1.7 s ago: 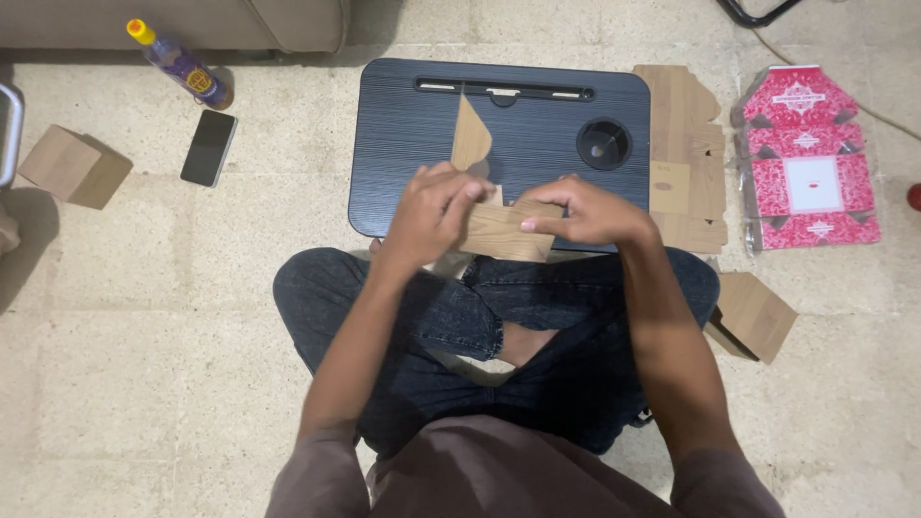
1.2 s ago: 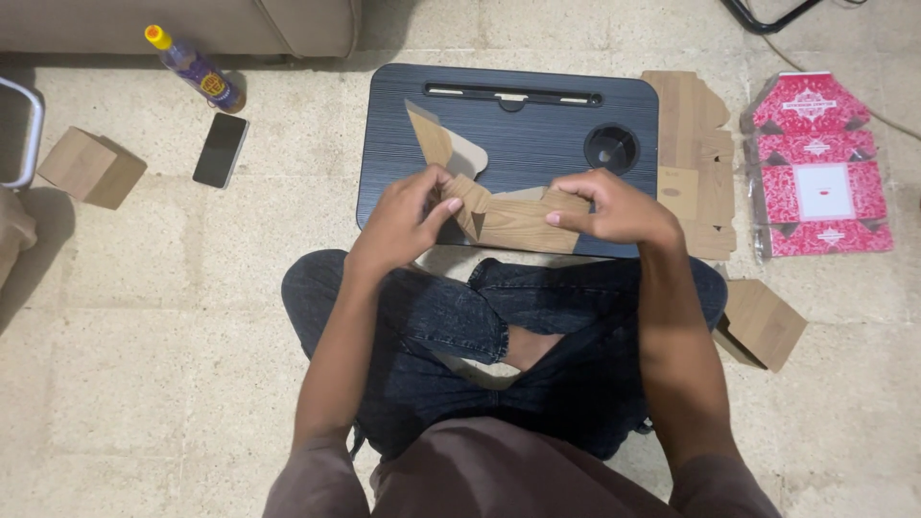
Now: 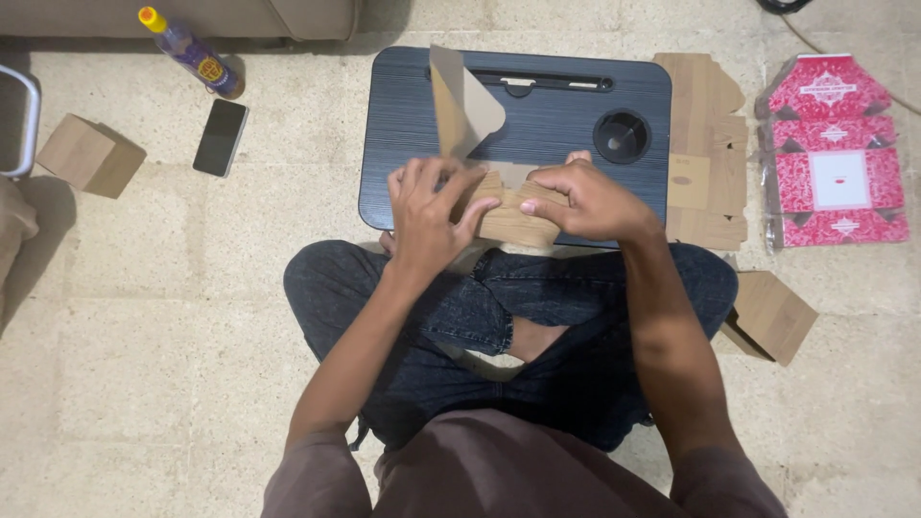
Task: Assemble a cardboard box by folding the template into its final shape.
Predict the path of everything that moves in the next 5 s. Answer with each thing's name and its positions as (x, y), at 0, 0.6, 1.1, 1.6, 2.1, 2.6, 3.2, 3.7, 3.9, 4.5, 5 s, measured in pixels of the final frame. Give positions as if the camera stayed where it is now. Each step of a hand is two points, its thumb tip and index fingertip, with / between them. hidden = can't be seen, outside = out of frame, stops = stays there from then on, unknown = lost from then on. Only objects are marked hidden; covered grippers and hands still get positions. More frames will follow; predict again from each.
wood-grain cardboard box: (504, 201) (506, 200) (507, 200) (509, 204) (511, 209) (513, 206) (508, 200) (510, 200) (511, 195) (516, 162) (511, 158)
left hand: (498, 201)/(483, 175) (489, 190)/(486, 176) (499, 194)/(491, 191) (507, 189)/(501, 193) (498, 209)/(504, 205) (504, 204)/(506, 207) (495, 195)/(498, 193) (492, 204)/(497, 202) (496, 203)/(500, 202) (491, 205)/(494, 208) (490, 202)/(490, 206)
right hand: (526, 209)/(538, 219) (530, 206)/(530, 212) (523, 203)/(528, 210) (519, 191)/(543, 214) (517, 200)/(536, 218) (523, 194)/(527, 187) (518, 206)/(512, 183) (532, 211)/(524, 210) (533, 200)/(522, 202) (522, 205)/(522, 202) (522, 202)/(530, 207)

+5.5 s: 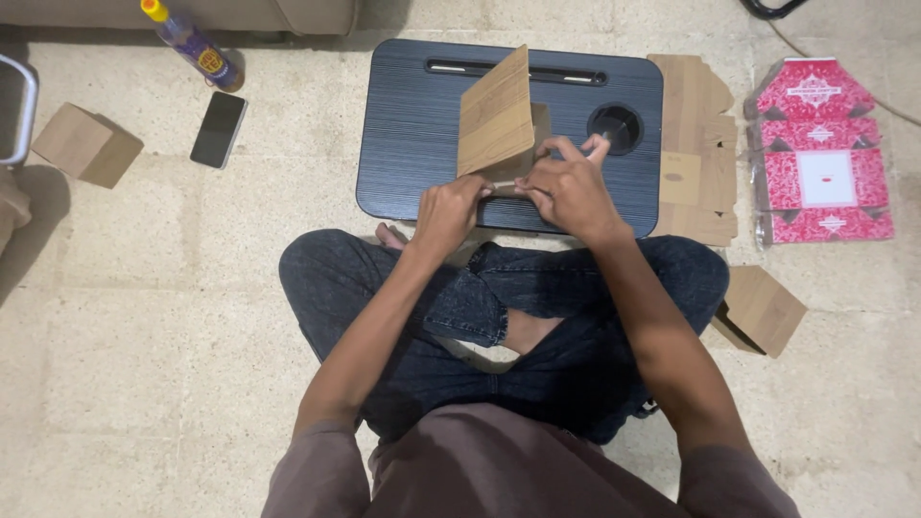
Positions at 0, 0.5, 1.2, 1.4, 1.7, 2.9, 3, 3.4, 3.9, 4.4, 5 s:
wood-grain cardboard box: (507, 147) (509, 143) (506, 139) (507, 136) (509, 137) (508, 223) (518, 205) (511, 203) (515, 210) (528, 216) (509, 199)
left hand: (484, 190)/(484, 194) (485, 187)/(485, 191) (487, 185)/(488, 189) (489, 183)/(491, 187) (491, 182)/(493, 185) (493, 214)/(526, 188) (504, 200)/(531, 165) (482, 177)/(482, 145) (487, 185)/(478, 157) (526, 229)/(513, 209) (510, 218)/(494, 183)
right hand: (521, 186)/(525, 190) (512, 188)/(516, 187) (505, 186)/(508, 186) (503, 182)/(509, 185) (500, 181)/(505, 176) (528, 239)/(534, 240) (535, 223)/(536, 231) (533, 232)/(542, 245) (533, 240)/(539, 240) (543, 214)/(540, 229) (514, 197)/(523, 187)

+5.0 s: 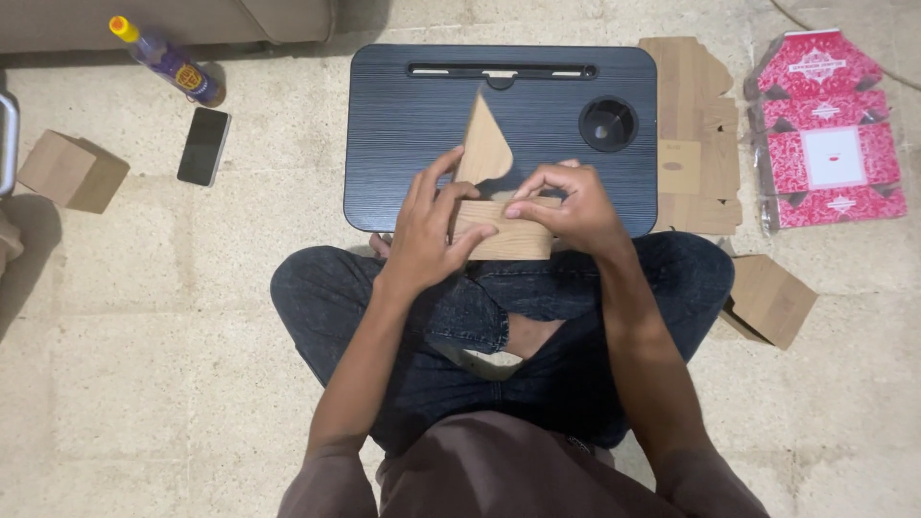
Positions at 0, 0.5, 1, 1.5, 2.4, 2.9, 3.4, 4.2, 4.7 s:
wood-grain cardboard box: (498, 213) (503, 210) (501, 209) (505, 156) (495, 161) (494, 163) (494, 165) (492, 168) (506, 203)
left hand: (500, 234)/(481, 197) (482, 198)/(477, 211) (474, 192)/(479, 209) (472, 191)/(471, 193) (443, 147)/(436, 107) (468, 180)/(426, 113) (459, 183)/(429, 113) (478, 52)/(484, 39) (470, 88)/(477, 68)
right hand: (503, 209)/(512, 198) (513, 197)/(520, 196) (505, 203)/(508, 199) (501, 197)/(510, 198) (542, 133)/(575, 67) (548, 145)/(534, 97) (546, 154)/(534, 111) (537, 61)/(541, 56) (540, 94)/(536, 69)

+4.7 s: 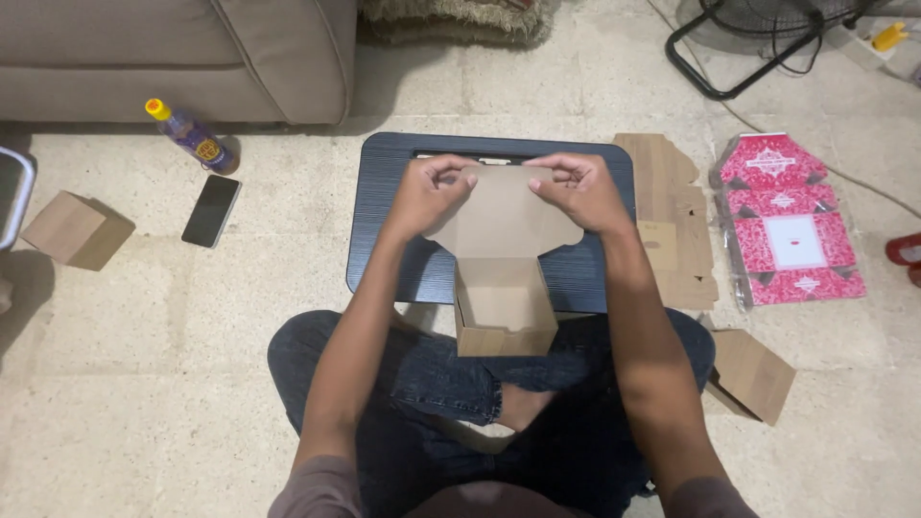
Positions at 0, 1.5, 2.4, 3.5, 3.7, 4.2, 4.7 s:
wood-grain cardboard box: (502, 281) (485, 312) (498, 314) (494, 236) (491, 234) (494, 235) (511, 245)
left hand: (472, 180)/(478, 163) (490, 222)/(493, 215) (469, 217)/(474, 203) (474, 154)/(483, 136) (476, 150)/(479, 122) (467, 183)/(485, 155) (485, 226)/(508, 181)
right hand: (534, 188)/(530, 166) (486, 220)/(493, 224) (544, 221)/(525, 203) (546, 170)/(534, 137) (542, 164)/(537, 130) (561, 193)/(557, 208) (567, 232)/(549, 196)

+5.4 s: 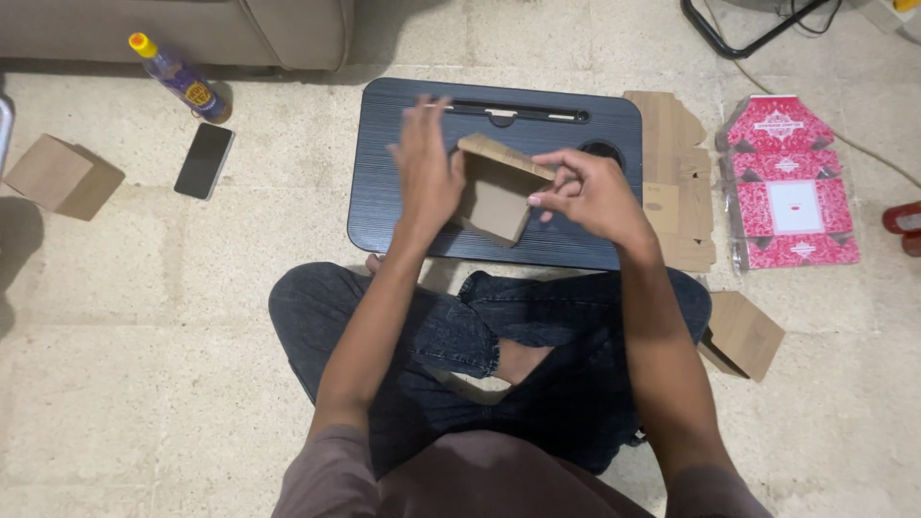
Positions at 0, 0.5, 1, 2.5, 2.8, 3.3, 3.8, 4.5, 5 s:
wood-grain cardboard box: (499, 190) (475, 178) (486, 226) (483, 200) (504, 188) (514, 188) (515, 207) (513, 203) (520, 187)
left hand: (453, 160)/(447, 101) (483, 231)/(470, 221) (475, 246)/(472, 237) (502, 224)/(477, 202) (541, 255)/(522, 238) (462, 170)/(457, 177) (467, 203)/(458, 232) (459, 224)/(448, 243) (486, 201)/(462, 219)
right hand: (538, 202)/(533, 162) (505, 139)/(534, 126) (466, 225)/(444, 179) (478, 195)/(487, 190) (524, 179)/(586, 119) (581, 152)/(571, 182) (564, 190)/(549, 163) (555, 194)/(540, 168) (572, 173)/(563, 147)

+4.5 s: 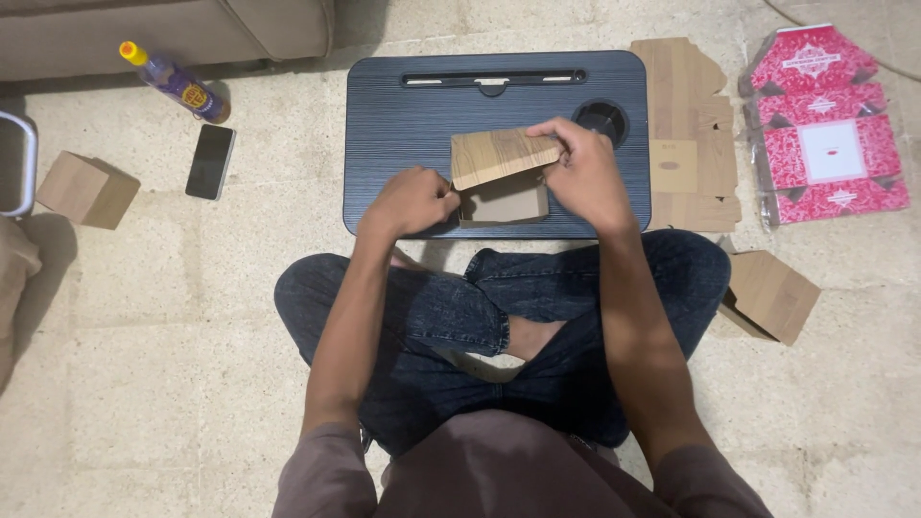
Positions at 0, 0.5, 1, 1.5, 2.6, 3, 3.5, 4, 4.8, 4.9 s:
wood-grain cardboard box: (504, 176) (510, 158) (514, 151) (515, 152) (504, 148) (500, 154) (502, 154) (503, 158) (529, 191) (535, 197)
left hand: (452, 202)/(444, 222) (478, 176)/(454, 197) (484, 177)/(456, 195) (485, 185)/(470, 193) (499, 199)/(518, 175) (495, 204)/(511, 185) (502, 205)/(506, 165) (479, 176)/(452, 145) (500, 237)/(452, 169) (537, 258)/(476, 180)
right hand: (544, 162)/(526, 135) (562, 137)/(552, 110) (567, 145)/(552, 130) (545, 154)/(553, 164) (530, 189)/(519, 174) (525, 201)/(515, 182) (514, 202)/(510, 169) (532, 168)/(550, 132) (556, 225)/(585, 162) (558, 234)/(561, 183)

